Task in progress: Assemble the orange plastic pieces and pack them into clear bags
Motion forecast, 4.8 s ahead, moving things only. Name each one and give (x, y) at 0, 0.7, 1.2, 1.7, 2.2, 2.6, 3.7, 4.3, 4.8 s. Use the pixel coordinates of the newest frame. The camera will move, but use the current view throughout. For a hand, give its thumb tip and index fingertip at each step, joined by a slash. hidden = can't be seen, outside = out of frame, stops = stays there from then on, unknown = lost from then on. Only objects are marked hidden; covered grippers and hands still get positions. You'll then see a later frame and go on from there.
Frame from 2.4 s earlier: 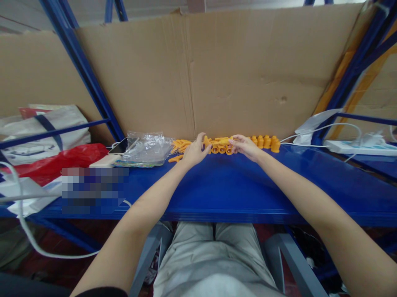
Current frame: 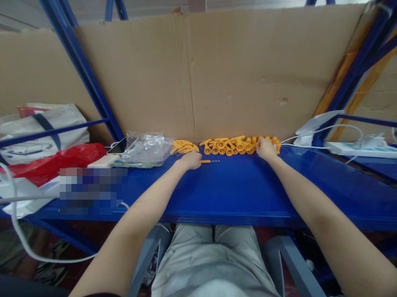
orange T-handle with metal screw: (204, 162) (210, 160) (206, 150) (206, 149) stops
orange plastic corkscrew sleeve: (260, 145) (259, 150) (244, 141) (236, 145) (230, 145) (227, 145) stops
left hand: (198, 161)/(199, 161) (206, 161)/(204, 159) (206, 152)/(206, 147) (206, 151)/(206, 146) (206, 148)/(207, 143) (209, 150)/(209, 145) (209, 148)/(207, 143) stops
right hand: (258, 146)/(257, 143) (255, 151)/(258, 149) (242, 144)/(240, 139) (236, 147)/(232, 143) (228, 146)/(225, 140) (228, 148)/(222, 141) (227, 149)/(228, 142) (225, 142)/(227, 150) (225, 149)/(225, 144)

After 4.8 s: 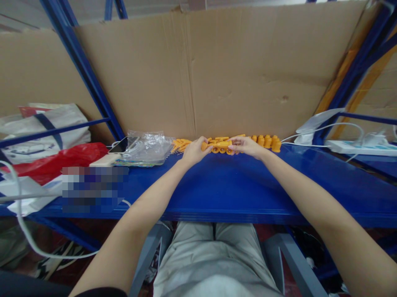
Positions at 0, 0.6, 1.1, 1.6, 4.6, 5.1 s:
orange T-handle with metal screw: (207, 145) (208, 145) (228, 127) (235, 136) (236, 135) hidden
orange plastic corkscrew sleeve: (225, 144) (225, 144) (244, 130) (240, 142) (239, 141) hidden
orange T-handle with metal screw: hidden hidden hidden (182, 148) (208, 150) (205, 148)
orange plastic corkscrew sleeve: hidden hidden hidden (267, 143) (266, 147) (244, 136)
left hand: (211, 146)/(207, 143) (210, 147)/(207, 143) (198, 148)/(200, 141) (188, 157)/(191, 153) (210, 154)/(212, 148) (206, 149)/(207, 144)
right hand: (225, 147)/(225, 143) (225, 145)/(226, 146) (239, 133)/(242, 128) (238, 144)/(232, 137) (263, 147)/(266, 146) (242, 139)/(240, 133)

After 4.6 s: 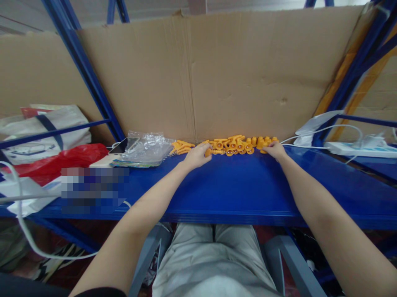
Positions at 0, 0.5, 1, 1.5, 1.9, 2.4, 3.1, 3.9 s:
orange plastic corkscrew sleeve: (266, 148) (244, 137) (233, 145) (230, 145) (227, 146) stops
right hand: (262, 148)/(266, 147) (242, 140)/(240, 134) (233, 147)/(228, 143) (232, 147)/(226, 143) (229, 148)/(222, 144) (227, 151)/(221, 141) (225, 147)/(227, 144) (225, 150)/(225, 144)

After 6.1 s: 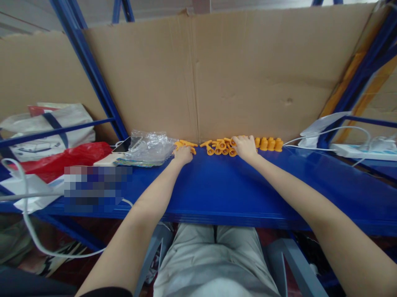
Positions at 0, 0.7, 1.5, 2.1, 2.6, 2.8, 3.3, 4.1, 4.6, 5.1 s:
orange T-handle with metal screw: (191, 149) (192, 151) (206, 152) (203, 160) (204, 158) (201, 157) (203, 146) (208, 145) stops
orange plastic corkscrew sleeve: hidden (264, 145) (264, 146) (264, 148) (265, 149) (265, 144) (249, 137) (229, 145) stops
left hand: (190, 153)/(191, 150) (190, 149)/(191, 146) (201, 149)/(200, 148) (202, 147)/(201, 151) (204, 158)/(200, 161) (202, 154)/(202, 156) (205, 147)/(206, 145) (209, 148)/(210, 146) (210, 148)/(211, 145) (213, 148)/(210, 145)
right hand: (235, 143)/(233, 141) (235, 143)/(235, 135) (263, 149)/(260, 142) (265, 144)/(263, 142) (260, 152)/(264, 147) (262, 147)/(266, 143) (248, 140)/(245, 135) (229, 148)/(223, 142) (229, 150)/(224, 141) (228, 138)/(233, 150)

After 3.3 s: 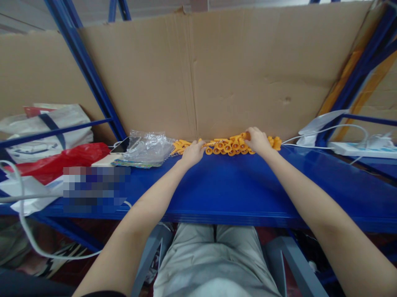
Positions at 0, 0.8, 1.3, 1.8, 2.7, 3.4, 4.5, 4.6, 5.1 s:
orange plastic corkscrew sleeve: (247, 136) (227, 145) (226, 143) (226, 144) stops
left hand: (204, 147)/(205, 145) (208, 148)/(209, 145) stops
right hand: (246, 139)/(244, 134) (227, 147)/(221, 142) (227, 149)/(222, 140) (226, 138)/(231, 149) (225, 139)/(229, 147) (225, 140)/(229, 149) (225, 137)/(227, 149) (225, 138)/(226, 150) (223, 141)/(227, 150)

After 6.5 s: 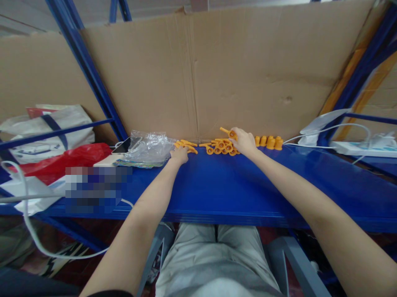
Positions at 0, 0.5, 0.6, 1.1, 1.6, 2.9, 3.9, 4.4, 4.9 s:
orange T-handle with metal screw: (225, 130) (225, 138) (223, 140) (225, 139) (221, 138) stops
orange plastic corkscrew sleeve: (233, 134) (227, 141) (225, 142) (225, 145) (221, 143) stops
orange T-handle with metal screw: (190, 149) (193, 150) (193, 150) (194, 150) (195, 150) (195, 160) (197, 160) (196, 161) (203, 153)
orange plastic corkscrew sleeve: (263, 142) (263, 142) (263, 142) (263, 142) (263, 142) (263, 142) (256, 140) (257, 140) (261, 134)
right hand: (230, 138)/(229, 132) (224, 143)/(225, 139) (223, 145)/(225, 140) (225, 155)/(222, 141) (230, 142)/(228, 144) (228, 149)/(227, 151) (252, 142)/(251, 139) (253, 144)/(253, 139) (256, 136)/(261, 132)

